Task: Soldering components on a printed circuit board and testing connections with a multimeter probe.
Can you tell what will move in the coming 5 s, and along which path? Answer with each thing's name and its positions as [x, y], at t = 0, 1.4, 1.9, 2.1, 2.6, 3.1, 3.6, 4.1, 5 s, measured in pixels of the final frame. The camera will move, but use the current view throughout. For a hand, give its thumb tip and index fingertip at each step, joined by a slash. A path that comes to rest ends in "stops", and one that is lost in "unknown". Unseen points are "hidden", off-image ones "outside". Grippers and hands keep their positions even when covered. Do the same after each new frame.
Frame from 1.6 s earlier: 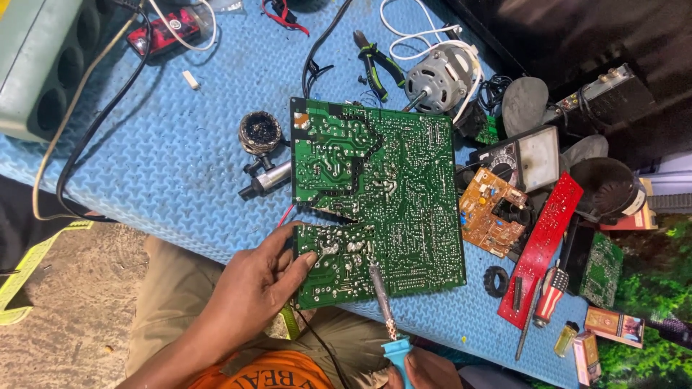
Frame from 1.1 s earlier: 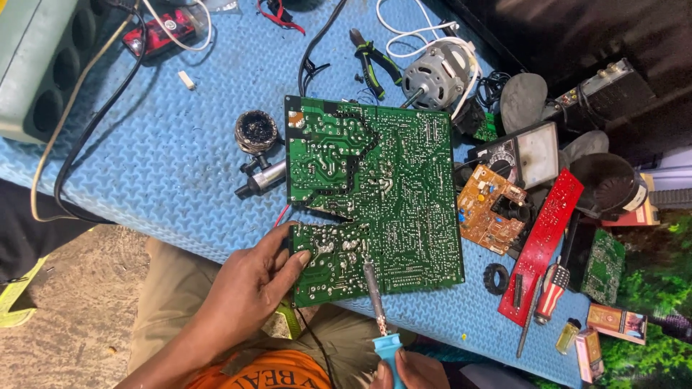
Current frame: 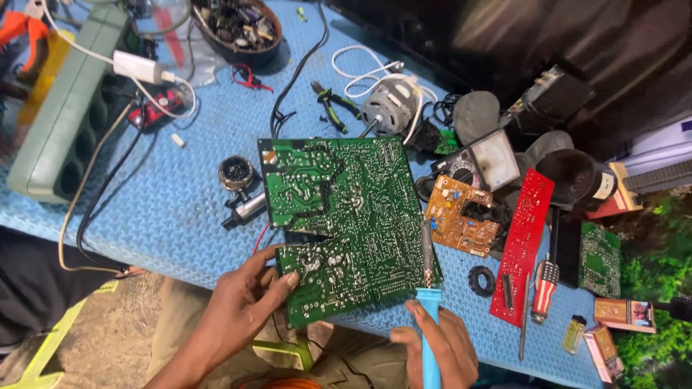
large green and brown circuit board: [346, 225] [435, 182] [428, 187] [427, 188] [407, 197] [380, 201] [350, 219] [357, 212] [392, 200]
blue-handled soldering iron: [429, 298] [469, 309] [463, 307] [461, 309] [454, 311] [446, 290] [421, 298] [428, 292] [459, 283]
red multimeter probe: hidden [401, 268] [399, 262] [408, 261] [415, 266] hidden hidden hidden [286, 276]
left hand: [293, 278]/[289, 248] [402, 276]/[415, 259] [404, 268]/[412, 257] [409, 268]/[416, 256] [411, 275]/[415, 259] [392, 277]/[392, 272] [334, 304]/[327, 313] [317, 281]/[315, 284] [387, 276]/[391, 264]
right hand: [400, 326]/[417, 308] [443, 289]/[458, 294] [439, 290]/[452, 291] [438, 291]/[448, 292] [435, 290]/[447, 292] [422, 296]/[430, 303] [399, 302]/[404, 310] [407, 297]/[414, 305] [433, 288]/[443, 293]

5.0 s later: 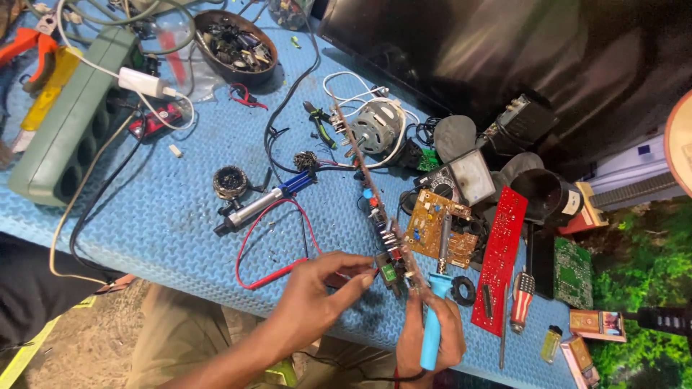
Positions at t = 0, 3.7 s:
large green and brown circuit board: [376, 207] [381, 246]
blue-handled soldering iron: [439, 286] [461, 314]
left hand: [371, 277]/[376, 267] [315, 281]/[334, 285]
right hand: [415, 292]/[424, 296] [437, 323]/[446, 310]

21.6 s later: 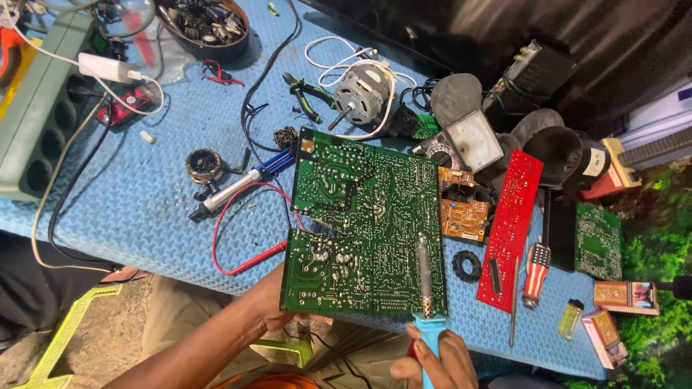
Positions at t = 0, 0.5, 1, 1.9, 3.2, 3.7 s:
large green and brown circuit board: [365, 225] [372, 232] [398, 212] [466, 198] [465, 206] [458, 207]
blue-handled soldering iron: [429, 324] [416, 309] [464, 311] [471, 327] [453, 336] [450, 333]
right hand: [400, 361]/[418, 338] [396, 317]/[398, 317] [430, 317]/[439, 313] [445, 305]/[467, 311] [424, 308]/[423, 308] [434, 307]/[438, 312]

